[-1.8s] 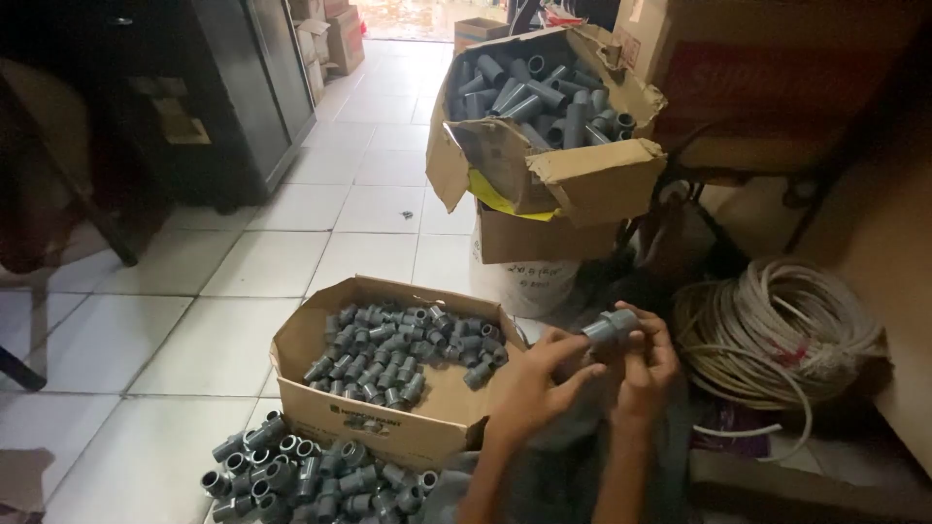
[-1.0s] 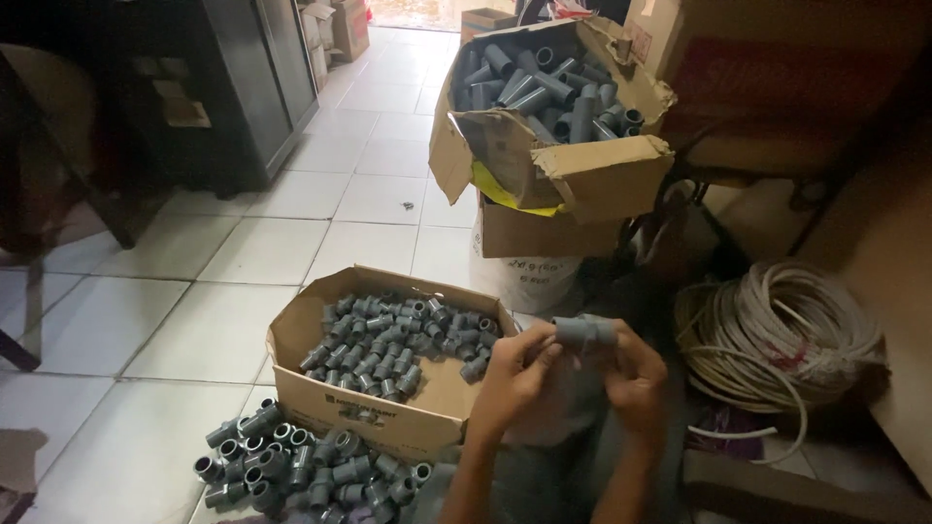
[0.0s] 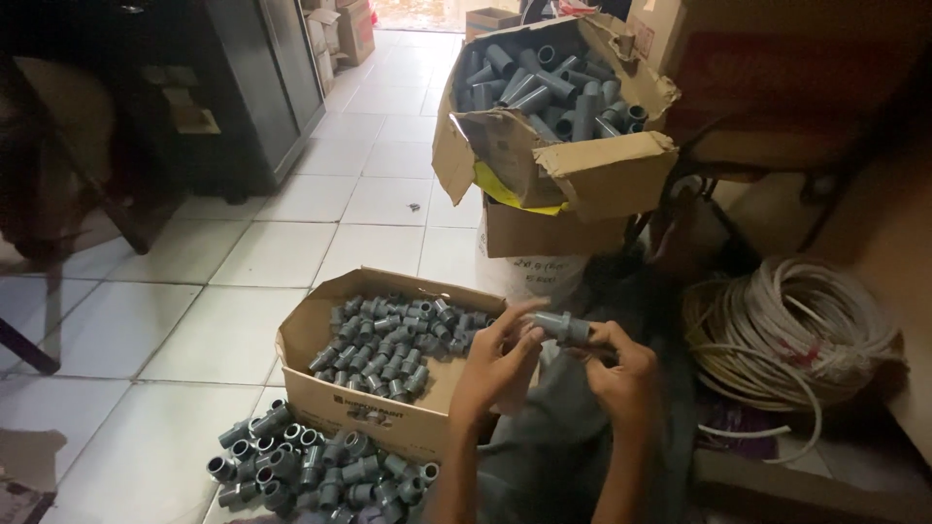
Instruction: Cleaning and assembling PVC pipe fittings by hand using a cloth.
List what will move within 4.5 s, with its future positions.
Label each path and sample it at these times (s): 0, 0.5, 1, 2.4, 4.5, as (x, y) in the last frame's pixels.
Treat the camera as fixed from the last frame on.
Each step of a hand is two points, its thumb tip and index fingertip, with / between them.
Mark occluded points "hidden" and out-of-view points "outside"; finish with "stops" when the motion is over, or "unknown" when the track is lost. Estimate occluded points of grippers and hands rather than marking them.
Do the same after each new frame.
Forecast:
pink cloth: (515, 381) (497, 377) (496, 379) (592, 315) (504, 407)
gray threaded PVC fitting: (561, 327) (535, 330) (529, 332) (533, 317) (455, 372)
left hand: (544, 332)/(549, 300) (517, 325)/(523, 309) (513, 328)/(524, 317) (520, 326)/(522, 312) (529, 399)/(530, 390)
right hand: (573, 347)/(585, 352) (551, 346)/(562, 354) (537, 361)/(554, 359) (600, 379)/(577, 285) (482, 347)/(520, 384)

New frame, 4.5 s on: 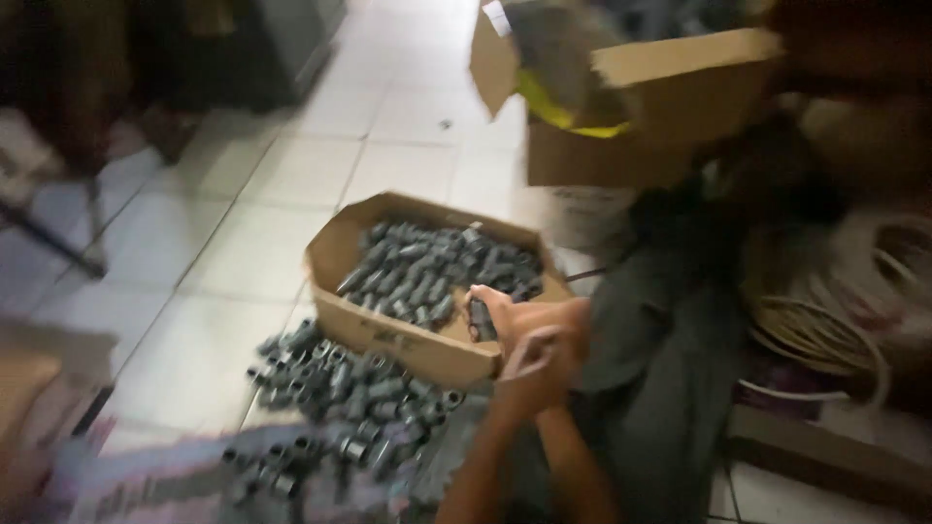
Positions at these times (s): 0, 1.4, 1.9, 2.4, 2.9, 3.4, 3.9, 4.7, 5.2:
pink cloth: (533, 354) (637, 395) (619, 383) (566, 317) (611, 306) (631, 307) (637, 323) (626, 341) (629, 334)
gray threaded PVC fitting: hidden (484, 300) (473, 313) (611, 270) (664, 312) (684, 323) (671, 326) stops
left hand: (562, 348)/(564, 338) (649, 395)/(680, 367) (646, 380)/(668, 352) (549, 291)/(593, 253) (598, 297)/(589, 290) (619, 310)/(609, 314) (642, 322)/(629, 323) (634, 323)/(649, 318) (648, 332)/(644, 325)
right hand: (515, 292)/(554, 335) (479, 303)/(473, 294) (509, 314)/(512, 293) (596, 274)/(601, 251) (708, 294)/(666, 276) (740, 308)/(697, 292) (723, 309)/(682, 293) (729, 307)/(683, 300) (725, 309)/(683, 304)

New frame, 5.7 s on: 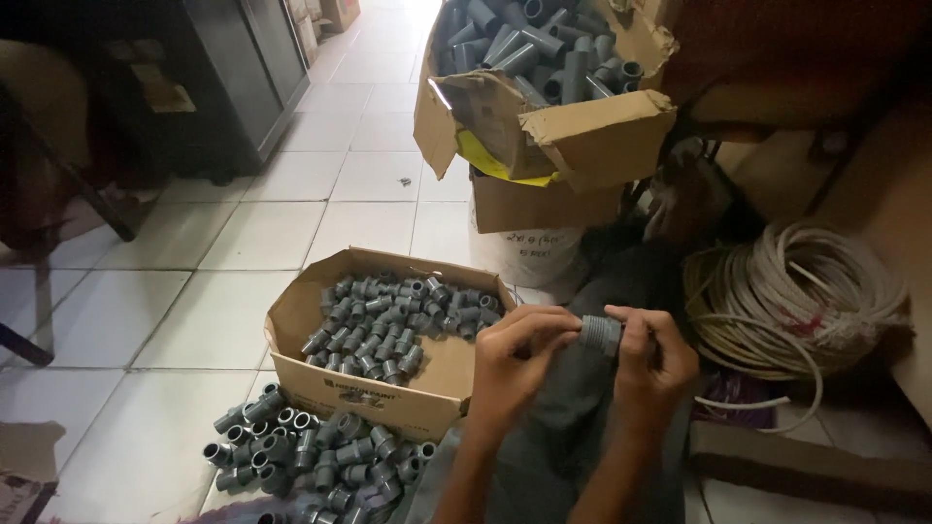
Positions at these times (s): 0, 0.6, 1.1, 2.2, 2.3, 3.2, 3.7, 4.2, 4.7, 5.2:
pink cloth: (556, 349) (542, 360) (532, 397) (534, 406) (535, 410) (555, 435) (542, 413) (550, 423) (562, 412) (613, 374)
gray threaded PVC fitting: (603, 336) (595, 336) (598, 338) (600, 368) (605, 367) (626, 368) (618, 344) (615, 354) (634, 347) (664, 348)
left hand: (575, 336)/(578, 329) (564, 351)/(565, 315) (565, 358)/(579, 313) (574, 372)/(581, 364) (581, 375)/(584, 367) (611, 372)/(596, 365) (586, 345)/(588, 329) (597, 364)/(586, 346) (601, 360)/(598, 354) (614, 372)/(630, 340)
right hand: (636, 317)/(612, 313) (625, 317)/(602, 314) (639, 312)/(605, 321) (638, 336)/(597, 349) (642, 335)/(601, 349) (662, 331)/(624, 344) (652, 313)/(621, 323) (649, 323)/(615, 338) (676, 320)/(633, 325) (735, 347)/(681, 325)

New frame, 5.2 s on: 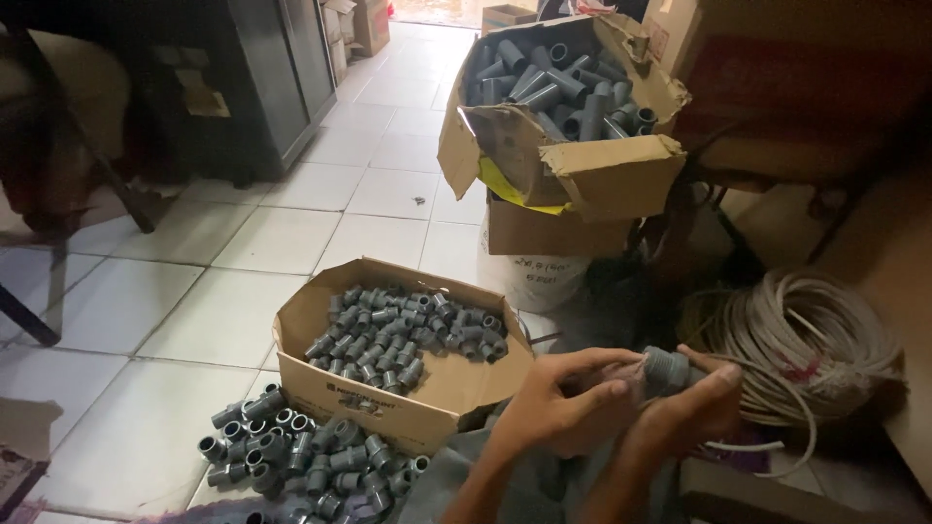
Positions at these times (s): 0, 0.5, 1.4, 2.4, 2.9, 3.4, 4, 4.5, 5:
pink cloth: (619, 390) (602, 413) (579, 402) (541, 381) (521, 364) (584, 337) (604, 328) (600, 361) (612, 403)
gray threaded PVC fitting: (667, 373) (653, 372) (645, 368) (571, 329) (548, 323) (536, 333) (549, 330) (564, 366) (577, 368)
left hand: (621, 387)/(637, 360) (613, 384)/(633, 377) (604, 374)/(613, 365) (551, 344)/(544, 333) (529, 336)/(520, 322) (519, 344)/(526, 321) (544, 348)/(538, 321) (564, 388)/(575, 360) (555, 387)/(590, 352)
right hand: (734, 375)/(684, 353) (712, 360)/(656, 350) (699, 356)/(659, 348) (615, 335)/(589, 313) (586, 332)/(582, 342) (632, 334)/(631, 341) (608, 373)/(588, 283) (572, 333)/(543, 337) (637, 406)/(593, 437)

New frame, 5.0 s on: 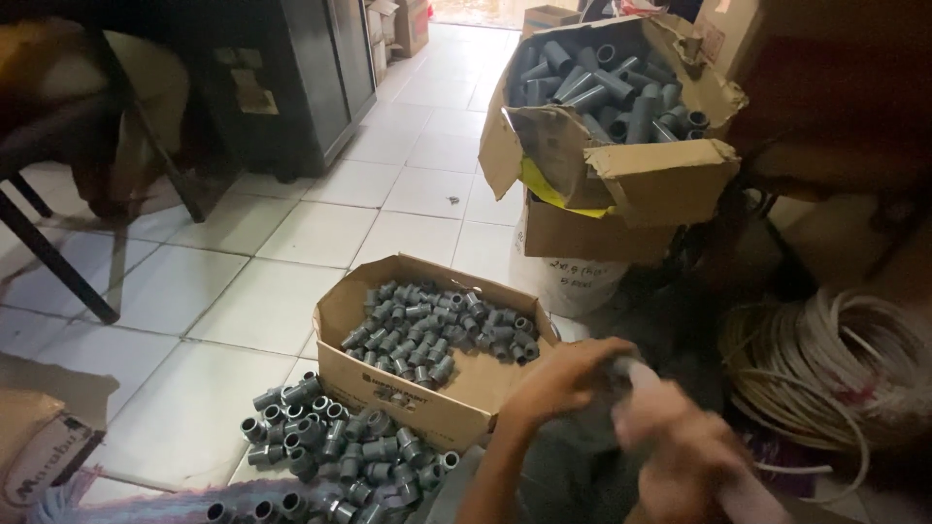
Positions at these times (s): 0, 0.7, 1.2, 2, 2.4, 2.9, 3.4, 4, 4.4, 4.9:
pink cloth: (663, 405) (654, 427) (618, 431) (651, 398) (660, 392) (654, 364) (581, 335) (586, 332) (592, 346) (609, 350)
gray threaded PVC fitting: (617, 371) (463, 307) (312, 429) hidden hidden hidden hidden hidden hidden hidden
gray threaded PVC fitting: hidden hidden hidden hidden hidden (472, 353) (498, 283) (520, 307) (539, 317) (549, 321)
left hand: (594, 388)/(632, 355) (466, 317)/(457, 298) (330, 432)/(314, 424) (373, 395)/(373, 384) (452, 369)/(447, 361) (476, 366)/(460, 360) (500, 303)/(497, 279) (516, 327)/(514, 295) (535, 330)/(535, 302) (545, 335)/(546, 306)
right hand: (690, 409)/(640, 438) (660, 370)/(631, 397) (670, 358)/(647, 389) (648, 346)/(627, 372) (648, 344)/(627, 357) (651, 353)/(670, 320) (580, 336)/(580, 326) (580, 341)/(593, 328) (568, 339)/(574, 330) (583, 339)/(604, 330)

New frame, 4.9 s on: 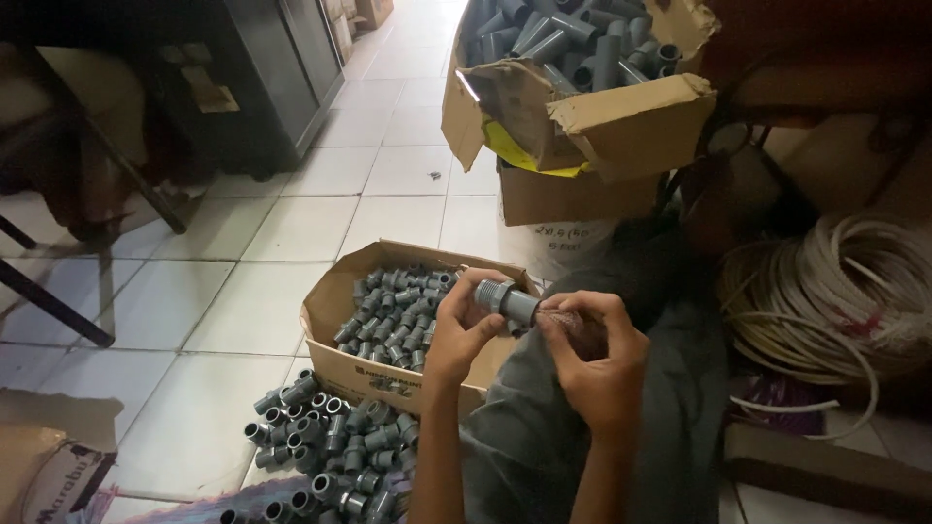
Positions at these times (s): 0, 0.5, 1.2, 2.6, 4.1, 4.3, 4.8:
pink cloth: (568, 326) (545, 336) (560, 320) (561, 320) (593, 325) (579, 300) (577, 305)
gray threaded PVC fitting: (507, 301) (513, 290) (511, 289) (514, 292) (570, 298) (579, 299) (561, 301)
left hand: (501, 318)/(505, 284) (511, 308)/(509, 278) (510, 304)/(506, 276) (520, 309)/(509, 276) (510, 292)/(516, 286) (492, 288)/(498, 286) (528, 303)/(532, 292)
right hand: (540, 318)/(560, 306) (553, 312)/(545, 293) (540, 318)/(537, 294) (545, 307)/(544, 294) (581, 309)/(588, 284) (594, 311)/(603, 285) (573, 314)/(587, 285)

